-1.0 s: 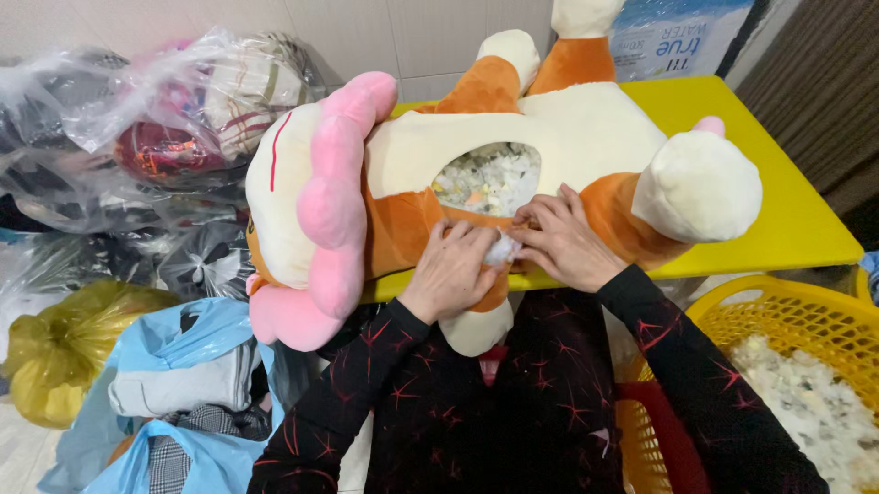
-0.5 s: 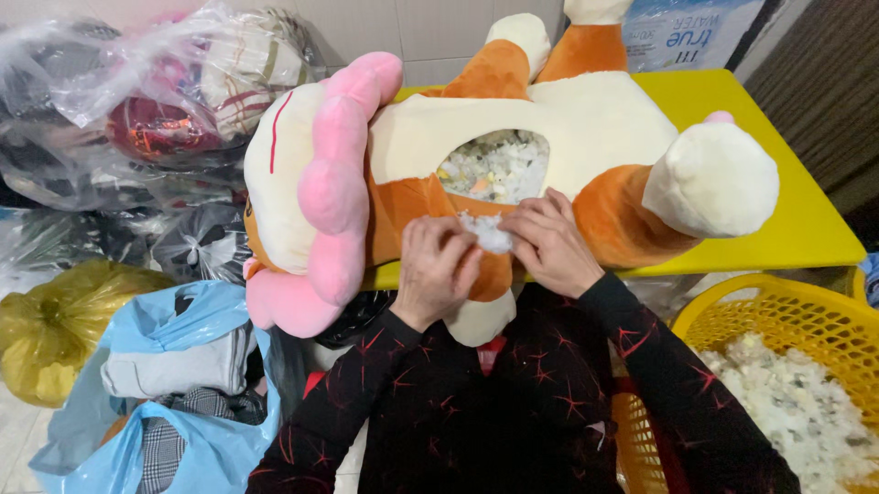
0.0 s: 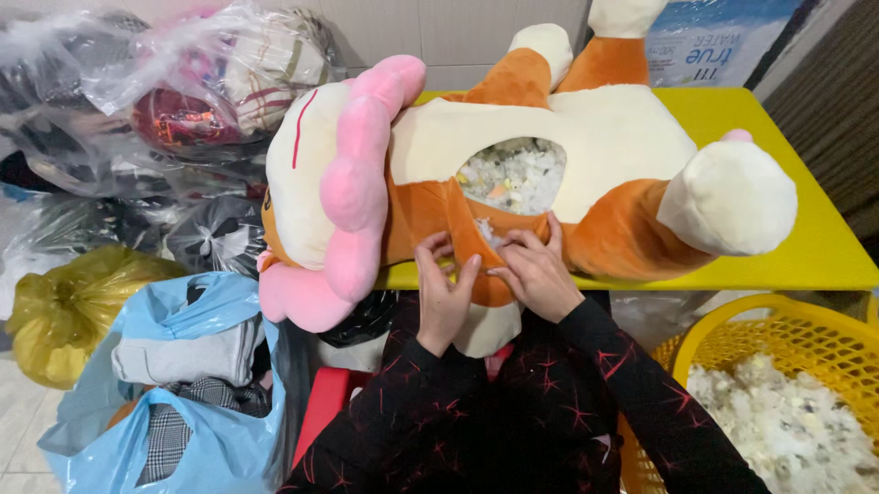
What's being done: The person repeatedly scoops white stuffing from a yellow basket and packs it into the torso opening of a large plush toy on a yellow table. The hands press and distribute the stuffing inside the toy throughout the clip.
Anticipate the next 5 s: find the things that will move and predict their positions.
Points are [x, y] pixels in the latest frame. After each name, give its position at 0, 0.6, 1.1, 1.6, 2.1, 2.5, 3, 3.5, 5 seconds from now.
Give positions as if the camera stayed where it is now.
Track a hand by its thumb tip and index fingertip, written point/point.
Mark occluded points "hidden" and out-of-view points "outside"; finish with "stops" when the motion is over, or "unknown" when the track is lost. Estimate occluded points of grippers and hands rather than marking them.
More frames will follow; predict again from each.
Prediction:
orange and cream plush lion with pink mane: [505, 170] [513, 171] [509, 164] [525, 174] [517, 180] [519, 154] [518, 166] [509, 169] [431, 159]
left hand: [476, 260]/[448, 234] [491, 271]/[433, 223] [480, 260]/[456, 220] [445, 235]/[427, 193] [467, 128]/[462, 111] [478, 100]/[470, 97] [477, 110]/[471, 75] [504, 171]/[506, 145] [826, 412]/[845, 401]
right hand: [489, 273]/[498, 251] [465, 222]/[472, 181] [481, 222]/[497, 170] [469, 169]/[483, 148] [479, 188]/[474, 172] [458, 183]/[444, 190] [478, 181]/[480, 187] [524, 178]/[529, 159] [803, 485]/[789, 471]

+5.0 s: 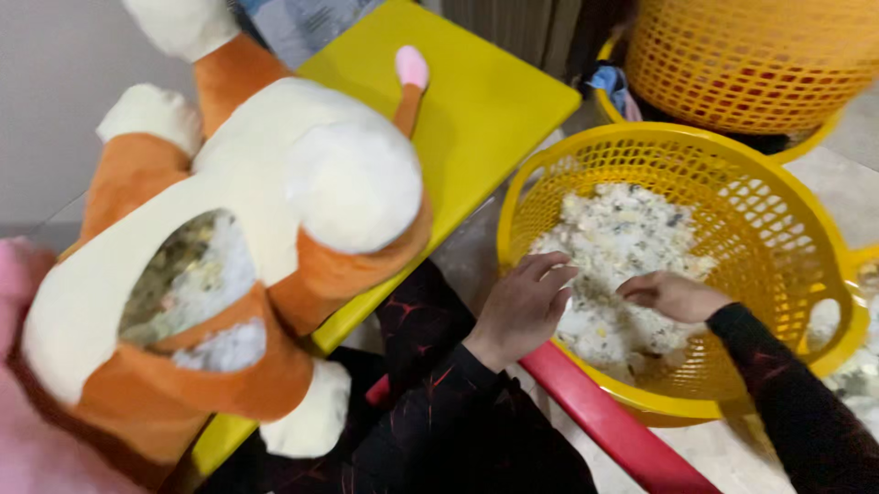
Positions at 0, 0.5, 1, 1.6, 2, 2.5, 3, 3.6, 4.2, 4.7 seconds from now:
orange and cream plush lion with pink mane: [185, 268] [185, 268] [185, 268] [185, 268] [185, 268] [144, 300] [158, 302] [166, 284] [175, 275] [174, 268]
handful of speckled white stuffing: hidden hidden [587, 261] [634, 245] [510, 301] [160, 310] [172, 307] [157, 296] hidden hidden
left hand: [569, 292]/[573, 272] [593, 286]/[590, 273] [585, 290]/[578, 283] [624, 251]/[615, 229] [467, 325]/[473, 287] [141, 352]/[98, 305] [162, 315]/[160, 312] [113, 337]/[110, 323] [162, 277]/[34, 203] [91, 242]/[24, 201]
right hand: [629, 302]/[618, 296] [596, 225]/[599, 191] [588, 245]/[579, 234] [650, 265]/[633, 240] [514, 312]/[507, 282] [221, 288]/[145, 255] [171, 329]/[135, 297] [190, 289]/[190, 284] [179, 262]/[78, 180] [181, 269]/[77, 190]

